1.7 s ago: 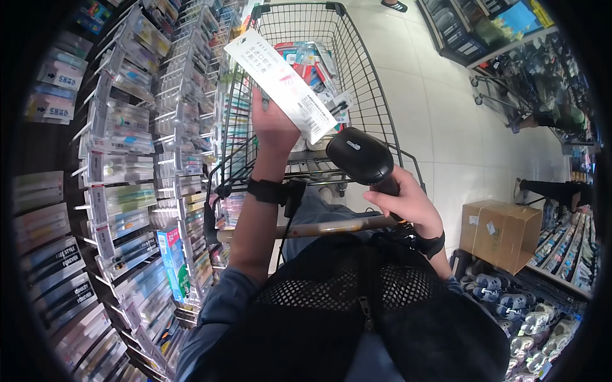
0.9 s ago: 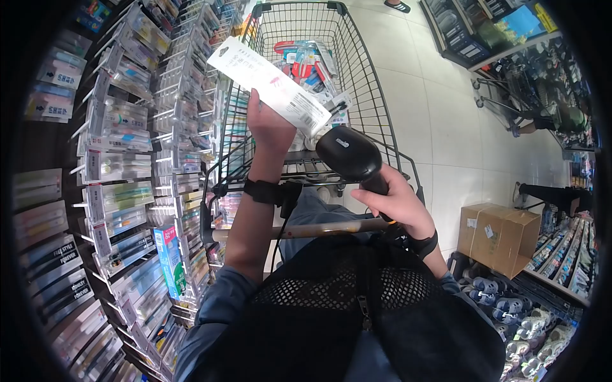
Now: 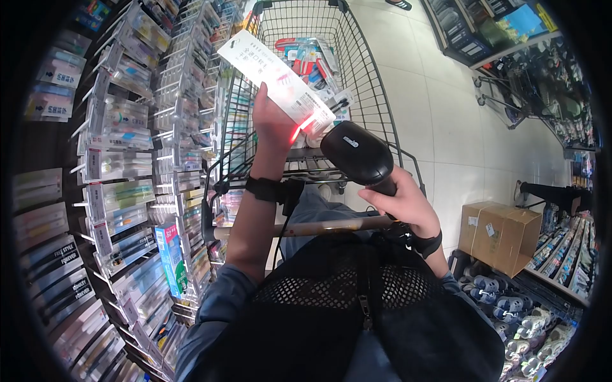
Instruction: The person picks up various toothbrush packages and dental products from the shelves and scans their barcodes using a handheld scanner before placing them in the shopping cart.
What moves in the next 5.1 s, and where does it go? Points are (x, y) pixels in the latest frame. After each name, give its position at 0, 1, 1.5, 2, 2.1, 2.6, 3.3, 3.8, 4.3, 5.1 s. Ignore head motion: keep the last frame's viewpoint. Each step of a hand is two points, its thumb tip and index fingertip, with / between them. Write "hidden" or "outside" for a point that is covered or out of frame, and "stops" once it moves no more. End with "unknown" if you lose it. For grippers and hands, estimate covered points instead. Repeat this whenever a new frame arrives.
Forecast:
black handheld barcode scanner: (362, 160) (364, 158) (376, 145) (377, 132) (378, 130) (385, 128) (406, 137) (383, 126) (373, 94) (358, 39)
slim white toothbrush pack: (276, 83) (280, 78) (280, 87) (280, 87) (281, 85) (288, 101) (293, 113) (273, 38) stops
left hand: (264, 90)/(284, 66) (277, 88)/(287, 68) (288, 93)/(301, 84) (290, 93)/(298, 82) (284, 91)/(295, 79) unknown
right hand: (362, 193)/(361, 175) (364, 193)/(360, 168) (370, 180)/(370, 163) (367, 161)/(369, 152) (366, 160)/(368, 150) (372, 157)/(373, 145) (400, 155)/(399, 148) (392, 137)/(375, 138) (385, 101)/(383, 123) (366, 44)/(355, 50)

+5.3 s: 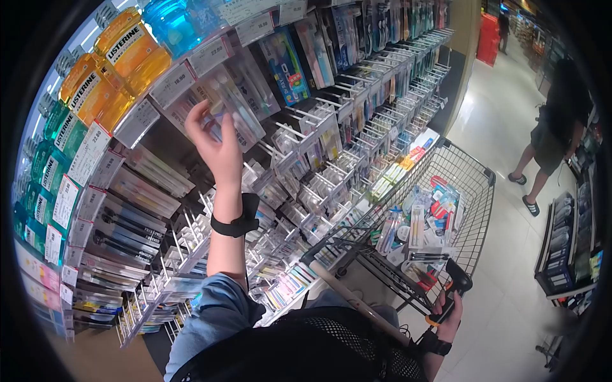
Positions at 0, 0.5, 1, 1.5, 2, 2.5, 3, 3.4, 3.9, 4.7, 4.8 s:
black handheld barcode scanner: (456, 283) (474, 264) (478, 253) (476, 252) (481, 249) (489, 253) (485, 245) stops
cream twin pack of pink and gray-blue toothbrushes: (229, 110) (223, 110) (226, 117) (211, 145) (389, 177) (464, 200) (460, 193) (459, 195) (449, 188) (463, 189) (463, 189)
left hand: (228, 116)/(206, 103) (238, 112)/(212, 112) (246, 116)/(243, 110) (230, 138)/(230, 125) (405, 171)/(409, 163) (465, 199)/(468, 193) (456, 190)/(460, 185) (456, 192)/(458, 186) (446, 171)/(459, 190) (454, 181)/(465, 188) (453, 180)/(465, 187)
right hand: (457, 290)/(447, 287) (474, 271)/(465, 267) (480, 259)/(471, 269) (477, 258)/(469, 260) (481, 256)/(473, 254) (486, 258)/(480, 260) (484, 252)/(475, 246) stops

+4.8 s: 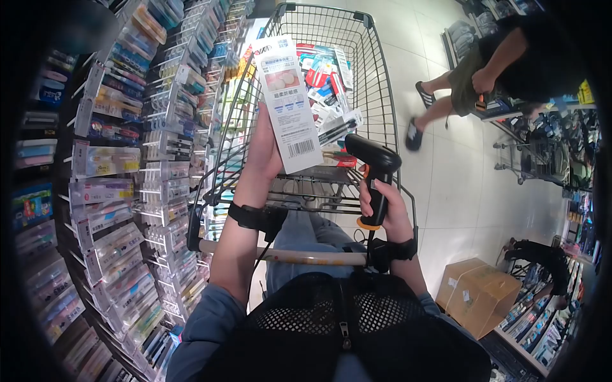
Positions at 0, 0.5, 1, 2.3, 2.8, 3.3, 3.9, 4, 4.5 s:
black handheld barcode scanner: (376, 164) (359, 186) (353, 189) (384, 167) (381, 170) (376, 153) (388, 100) (387, 91) (381, 44)
wire shopping cart: (310, 117) (310, 117) (310, 117) (310, 117) (310, 117) (310, 117) (310, 117) (310, 117) (305, 27)
cream twin pack of pink and gray-blue toothbrushes: (289, 105) (294, 98) (293, 92) (303, 131) (305, 14) stops
left hand: (264, 102)/(296, 94) (263, 102)/(301, 94) (258, 102)/(292, 90) (306, 150)/(305, 126) (315, 143)/(307, 112) (231, 200)/(218, 201) (223, 178)/(213, 185) (223, 164)/(214, 173) (229, 93)/(221, 109)
right hand: (378, 180)/(360, 171) (354, 216)/(356, 200) (342, 226)/(343, 205) (378, 172)/(370, 175) (382, 180)/(367, 179) (378, 165)/(362, 162) (392, 110)/(379, 117) (393, 102)/(378, 103) (385, 50)/(372, 50)

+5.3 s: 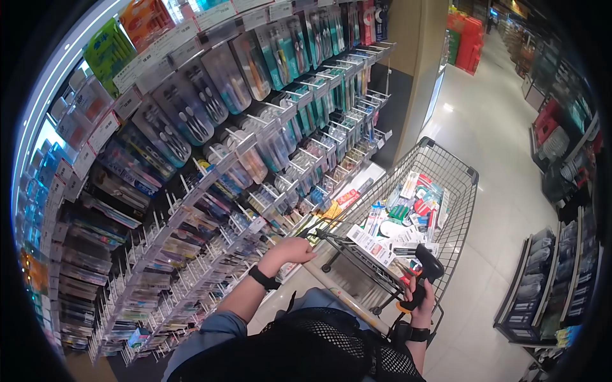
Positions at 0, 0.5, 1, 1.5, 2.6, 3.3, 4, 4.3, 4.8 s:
black handheld barcode scanner: (427, 268) (436, 261) (437, 260) hidden (443, 264) (446, 273) stops
rounded twin pack of lavender and cream toothbrushes: (227, 81) (227, 81) (233, 78) (239, 87) (414, 200) (430, 215) (423, 219) (416, 218) (411, 207)
left hand: (314, 254)/(302, 257) (227, 90)/(209, 80) (237, 82)/(237, 84) (227, 83)/(232, 85) (407, 204)/(414, 195) (421, 216)/(430, 208) (415, 218)/(424, 210) (411, 217)/(417, 204) (412, 196)/(413, 197)
right hand: (427, 279)/(416, 270) (437, 270)/(425, 266) (437, 268)/(428, 261) unknown

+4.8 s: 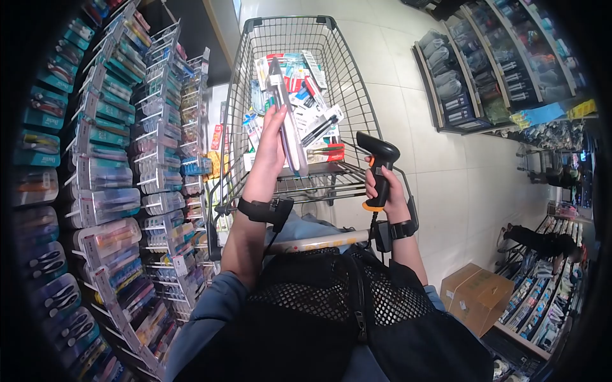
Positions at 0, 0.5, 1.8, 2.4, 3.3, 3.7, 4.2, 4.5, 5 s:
black handheld barcode scanner: (380, 157) (382, 157) (354, 182) (355, 182) (362, 140) (361, 144) (365, 144) (358, 144) (338, 146)
wire shopping cart: (296, 121) (296, 121) (296, 121) (296, 121) (296, 121) (296, 121) (296, 121) (296, 121) (281, 127)
rounded twin pack of lavender and cream toothbrushes: (288, 118) (289, 117) (285, 113) (284, 114) (259, 137) (289, 153) (312, 128) stops
left hand: (280, 109)/(280, 104) (269, 105)/(301, 100) (252, 110)/(291, 95) (254, 109)/(290, 94) (256, 124)/(265, 128) (290, 156)/(291, 139) (279, 121)/(273, 110) (209, 196)/(211, 196) (245, 251)/(237, 245)

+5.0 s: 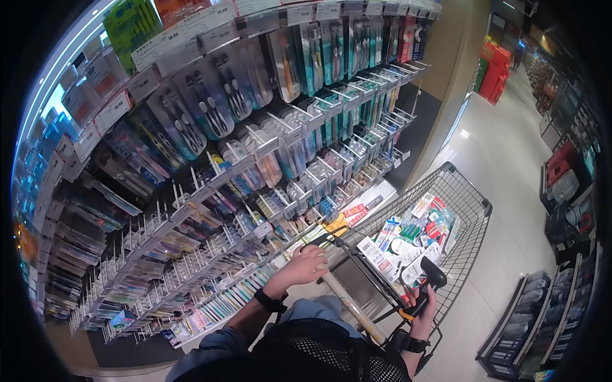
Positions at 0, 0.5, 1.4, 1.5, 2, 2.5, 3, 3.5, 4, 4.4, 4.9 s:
black handheld barcode scanner: (431, 278) (443, 267) (462, 224) (460, 220) (467, 203) (467, 203) (472, 203) (485, 205) stops
wire shopping cart: (409, 244) (414, 235) (438, 220) stops
teal twin pack of red and blue toothbrushes: (334, 53) (334, 53) (334, 53) (334, 53) (350, 47) (381, 58) (465, 132) (473, 161) (469, 161) (468, 166) (465, 165)
left hand: (325, 271)/(323, 263) (342, 260)/(342, 251) (373, 128)/(374, 123) (369, 85)/(365, 71) (352, 52)/(347, 53) (378, 56)/(377, 57) (459, 132)/(460, 130) (467, 160)/(468, 159) (465, 158)/(466, 158) stops
right hand: (430, 285)/(422, 281) (442, 273)/(434, 270) (462, 228)/(456, 226) (461, 224)/(453, 222) (469, 207)/(462, 207) (469, 206)/(461, 204) (474, 209)/(464, 204) (484, 211)/(477, 204) stops

